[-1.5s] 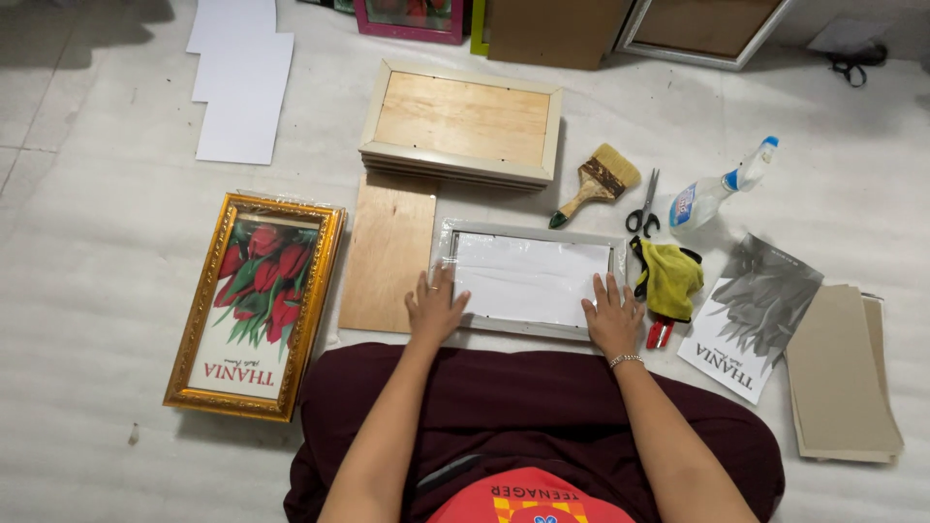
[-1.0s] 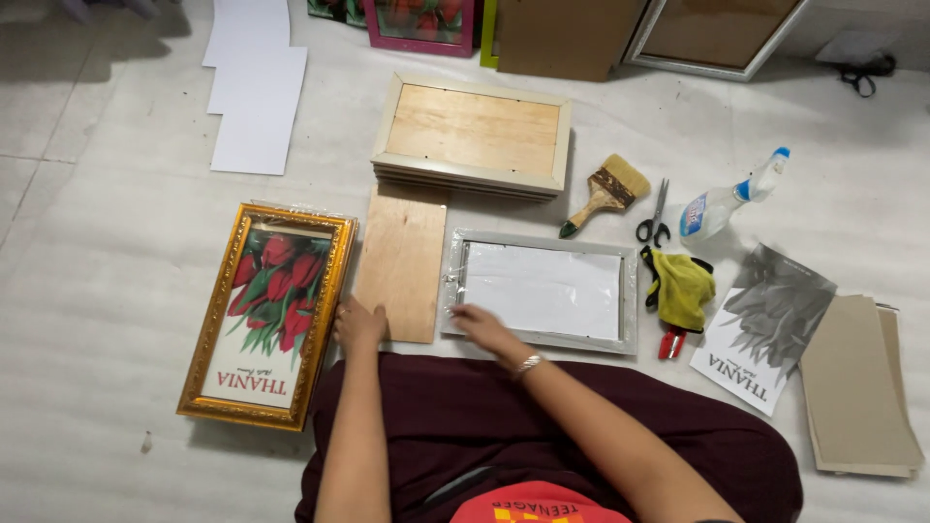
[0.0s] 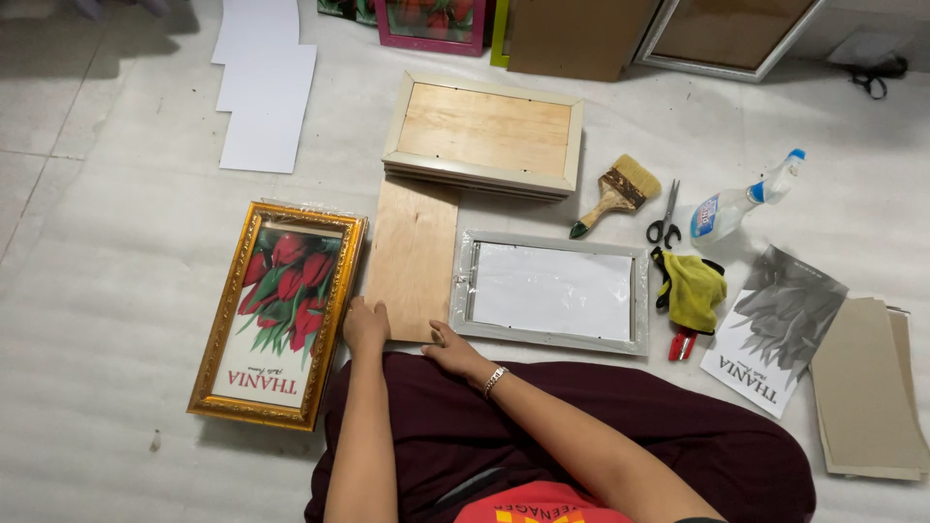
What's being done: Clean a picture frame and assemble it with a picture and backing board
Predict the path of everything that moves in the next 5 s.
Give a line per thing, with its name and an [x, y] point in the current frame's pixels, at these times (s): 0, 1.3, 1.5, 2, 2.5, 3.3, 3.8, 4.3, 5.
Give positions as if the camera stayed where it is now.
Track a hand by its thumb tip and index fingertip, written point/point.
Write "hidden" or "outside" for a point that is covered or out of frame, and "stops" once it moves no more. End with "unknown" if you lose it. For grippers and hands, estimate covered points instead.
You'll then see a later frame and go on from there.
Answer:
plywood backing board: [413, 261] [481, 306] [498, 266] [476, 275] [476, 280] [500, 280] [522, 283] [529, 283] [536, 284]
left hand: [379, 303]/[363, 302] [402, 274]/[412, 262] [375, 264]/[396, 261] [385, 288]/[385, 281] [393, 284]/[393, 275] [445, 292]/[416, 280] [465, 293]/[437, 283] [472, 294]/[443, 285] [478, 297]/[450, 287]
right hand: [418, 352]/[426, 323] [581, 287]/[570, 287] [589, 286]/[583, 292] [602, 295]/[607, 282] [622, 308]/[627, 285] stops

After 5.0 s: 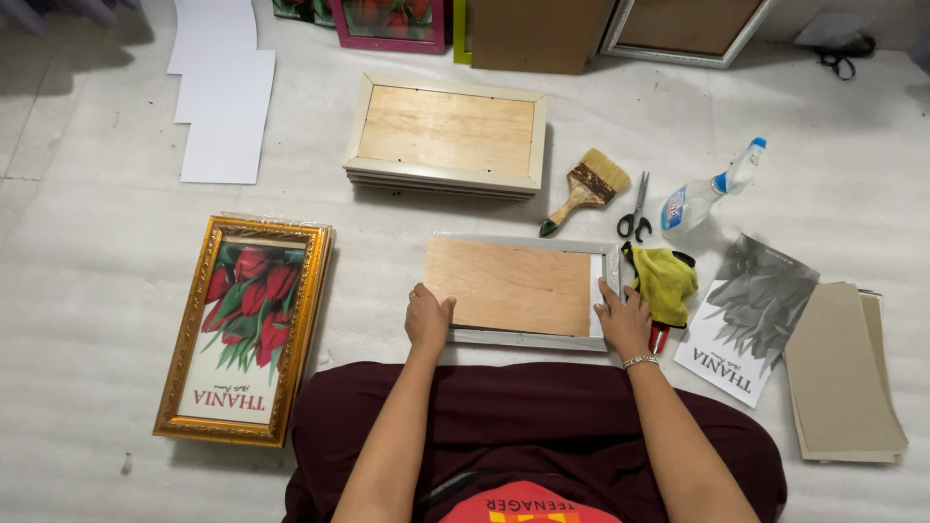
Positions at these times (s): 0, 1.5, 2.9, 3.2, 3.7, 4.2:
left hand: [452, 302]/[424, 293] [467, 307]/[434, 286] [472, 283]/[458, 245] [484, 290]/[480, 241] [478, 264]/[478, 242] [484, 262]/[483, 252]

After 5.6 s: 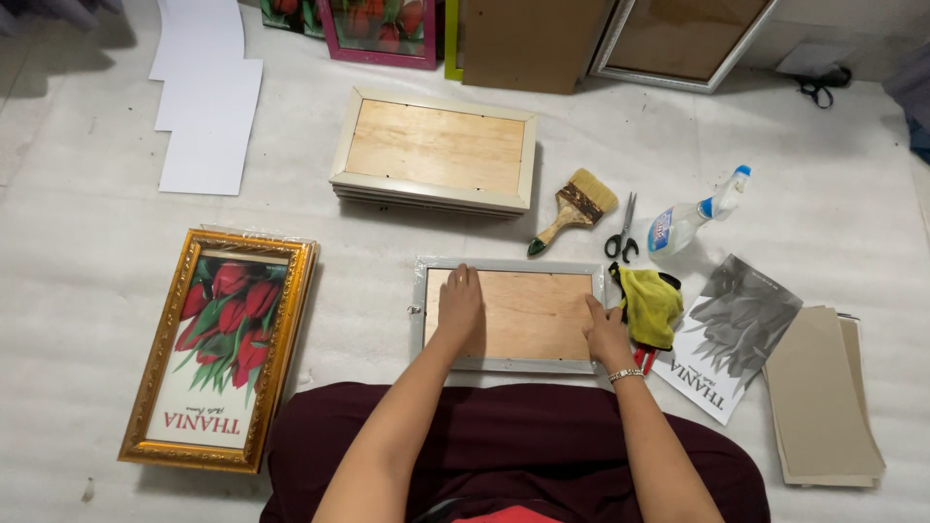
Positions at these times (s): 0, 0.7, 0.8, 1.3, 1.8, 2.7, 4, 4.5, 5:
left hand: [481, 304]/[472, 270] [467, 348]/[464, 289] [466, 347]/[460, 289] [440, 336]/[404, 315] [422, 330]/[406, 311] [429, 327]/[405, 322] [468, 345]/[467, 345] [466, 340]/[461, 342] [464, 341]/[460, 339]
right hand: [583, 327]/[589, 297] [588, 325]/[592, 298] [587, 325]/[592, 297] [590, 334]/[611, 318] [582, 335]/[600, 322] [586, 336]/[600, 310] [584, 336]/[599, 310] [582, 335]/[591, 310] [494, 361]/[489, 349]

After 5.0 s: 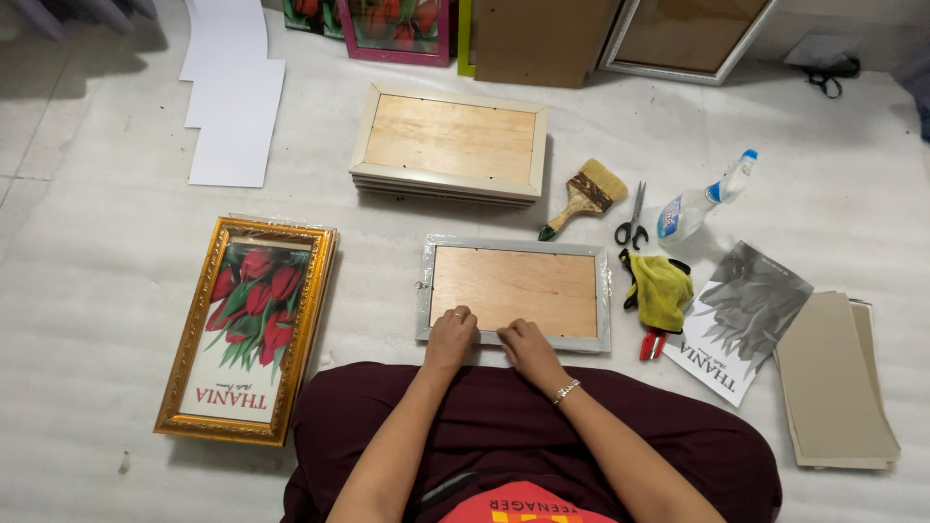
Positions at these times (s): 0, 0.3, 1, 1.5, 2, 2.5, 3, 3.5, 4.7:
left hand: [475, 327]/[471, 324] [462, 326]/[457, 323] [460, 333]/[446, 327] stops
right hand: [504, 346]/[499, 334] [478, 333]/[480, 323] [475, 329]/[481, 326] [474, 329]/[481, 326] [474, 329]/[481, 326] [474, 329]/[481, 327] [549, 328]/[549, 323] [557, 339]/[560, 335] [561, 333]/[567, 333]

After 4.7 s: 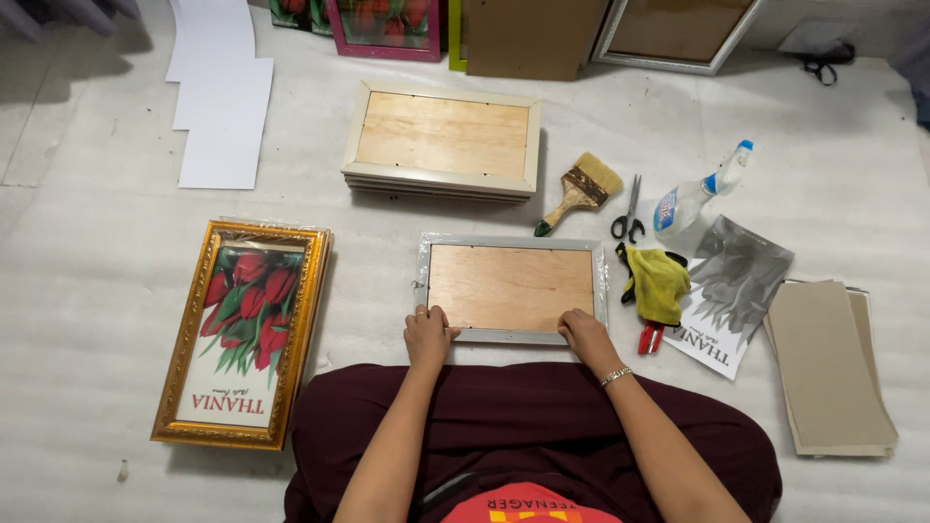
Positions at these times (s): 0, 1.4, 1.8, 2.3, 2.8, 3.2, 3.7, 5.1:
right hand: [558, 328]/[563, 328] [587, 308]/[594, 291] [589, 300]/[595, 298] [590, 299]/[595, 298] [591, 299]/[595, 299] [588, 281]/[590, 280] [555, 260]/[557, 254] [475, 254]/[474, 251]

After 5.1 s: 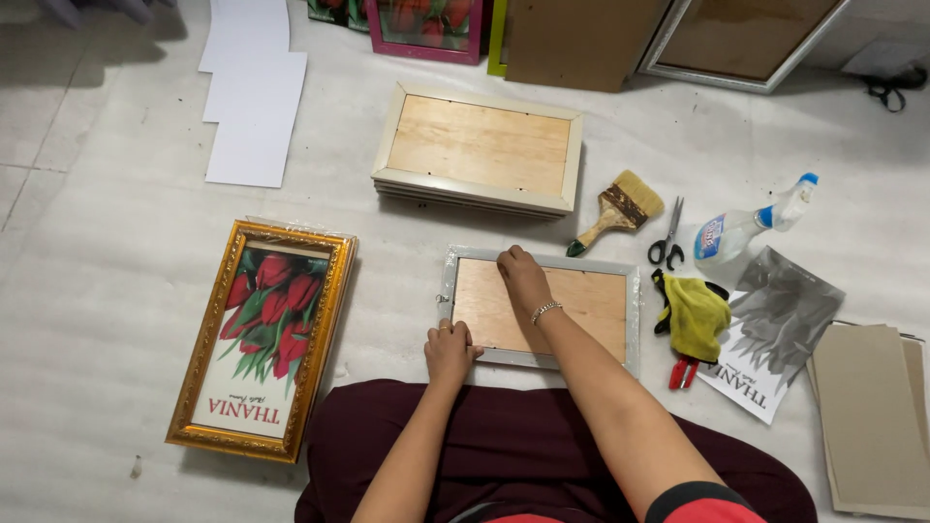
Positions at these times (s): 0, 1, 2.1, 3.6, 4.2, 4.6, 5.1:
left hand: [481, 350]/[466, 343] [482, 349]/[467, 344] [478, 328]/[460, 300] [475, 332]/[457, 306] [459, 342]/[434, 326] [453, 336]/[435, 325] [461, 330]/[433, 310]
right hand: [502, 269]/[501, 266] [503, 265]/[504, 268] [532, 329]/[528, 306] [531, 341]/[530, 310] [638, 360]/[643, 351] [621, 360]/[635, 343] [620, 347]/[634, 333]

